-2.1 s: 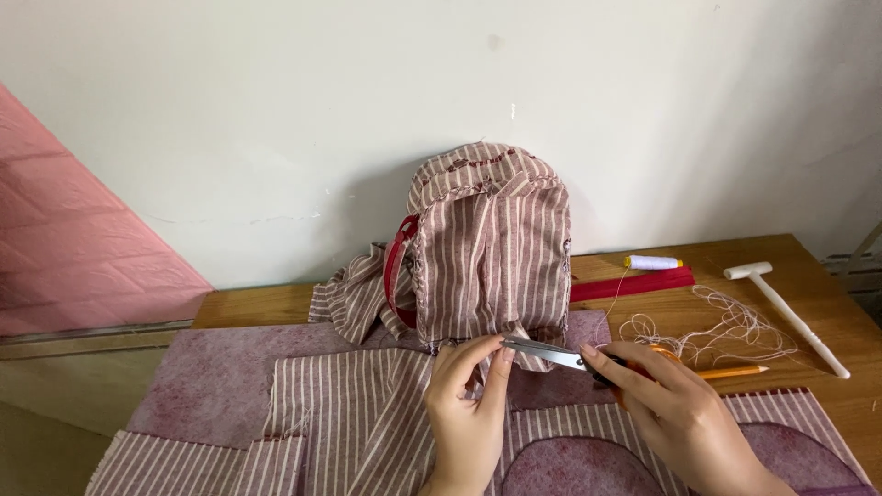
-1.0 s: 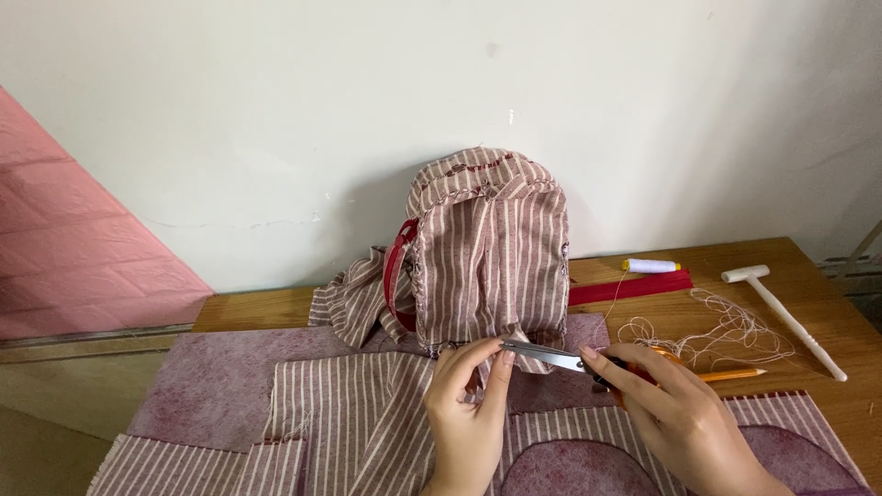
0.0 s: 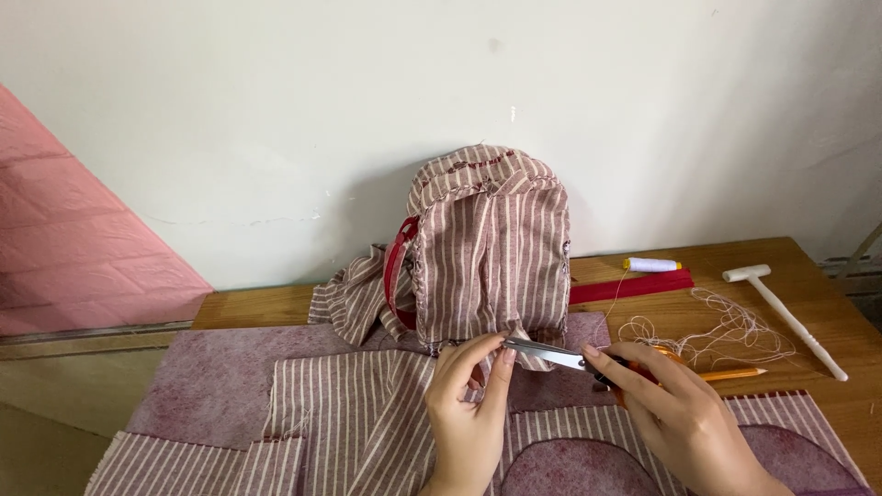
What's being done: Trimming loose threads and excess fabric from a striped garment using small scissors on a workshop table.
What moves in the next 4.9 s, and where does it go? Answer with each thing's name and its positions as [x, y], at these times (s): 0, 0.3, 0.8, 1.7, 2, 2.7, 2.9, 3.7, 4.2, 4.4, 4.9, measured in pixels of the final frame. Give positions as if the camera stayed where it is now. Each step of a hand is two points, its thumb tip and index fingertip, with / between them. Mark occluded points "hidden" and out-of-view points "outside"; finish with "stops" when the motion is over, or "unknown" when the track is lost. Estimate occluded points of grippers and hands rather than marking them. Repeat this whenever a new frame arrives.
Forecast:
right hand: [627, 390]/[593, 350] [626, 387]/[591, 352] [626, 389]/[590, 352] [632, 389]/[594, 352] [634, 387]/[594, 351] [635, 384]/[592, 354] [636, 383]/[592, 353] [646, 382]/[595, 352] [638, 378]/[604, 346] [643, 380]/[601, 351] [646, 379]/[602, 351]

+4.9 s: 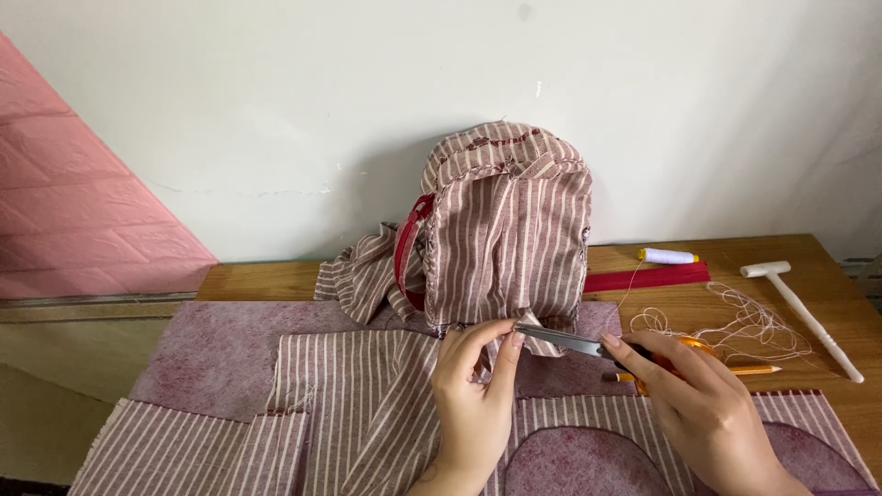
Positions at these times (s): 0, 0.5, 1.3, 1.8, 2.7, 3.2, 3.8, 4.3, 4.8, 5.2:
orange-handled scissors: [604, 350] [603, 349] [609, 348] [627, 329] [610, 347] [606, 347] [609, 347] [617, 339] [622, 357] [633, 356]
left hand: [519, 341]/[511, 323] [520, 343]/[511, 323] [520, 342]/[512, 322] [521, 343]/[505, 317] [519, 342]/[512, 307] [532, 350]/[511, 302] [532, 351]/[512, 301] [529, 347]/[503, 295] [529, 348]/[500, 294] [544, 353]/[531, 308]
right hand: [657, 370]/[615, 340] [667, 371]/[615, 341] [664, 368]/[621, 339] [667, 361]/[641, 324] [648, 373]/[619, 332] [649, 368]/[613, 337] [646, 371]/[613, 338] [649, 372]/[629, 332] [651, 387]/[627, 341] [641, 400]/[636, 339]

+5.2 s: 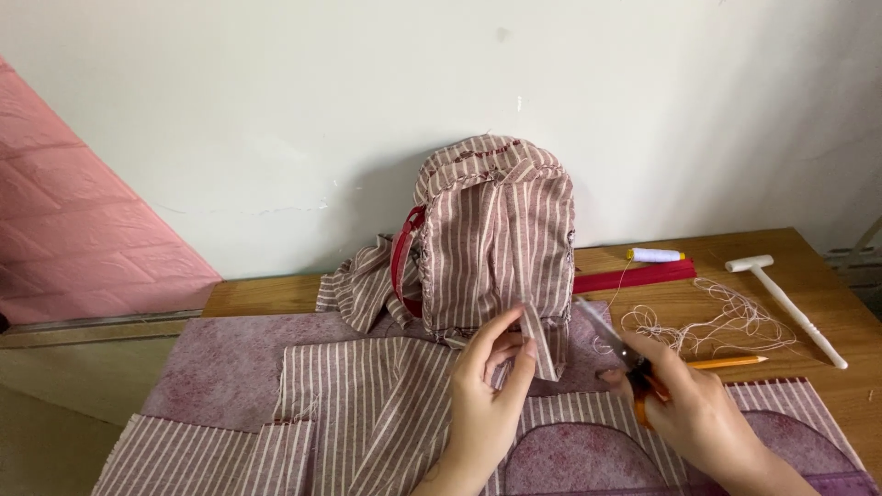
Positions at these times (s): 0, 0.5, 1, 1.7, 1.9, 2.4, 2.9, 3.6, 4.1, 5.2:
orange-handled scissors: [624, 353] [606, 364] [598, 365] [594, 361] [597, 363] [600, 357] [615, 343] [586, 354] [587, 349] [588, 345]
left hand: [535, 352]/[521, 310] [532, 357]/[520, 308] [525, 358]/[516, 307] [523, 348]/[520, 317] [520, 349]/[520, 320] [518, 343]/[515, 318] [508, 341]/[504, 316] [505, 339]/[504, 318] [510, 340]/[506, 318] [512, 341]/[508, 321]
right hand: [634, 395]/[626, 335] [642, 391]/[601, 339] [650, 387]/[583, 342] [652, 383]/[586, 345] [646, 384]/[588, 348] [647, 389]/[596, 338] [627, 382]/[611, 311] [617, 388]/[592, 344] [632, 374]/[597, 341] [638, 370]/[597, 340]

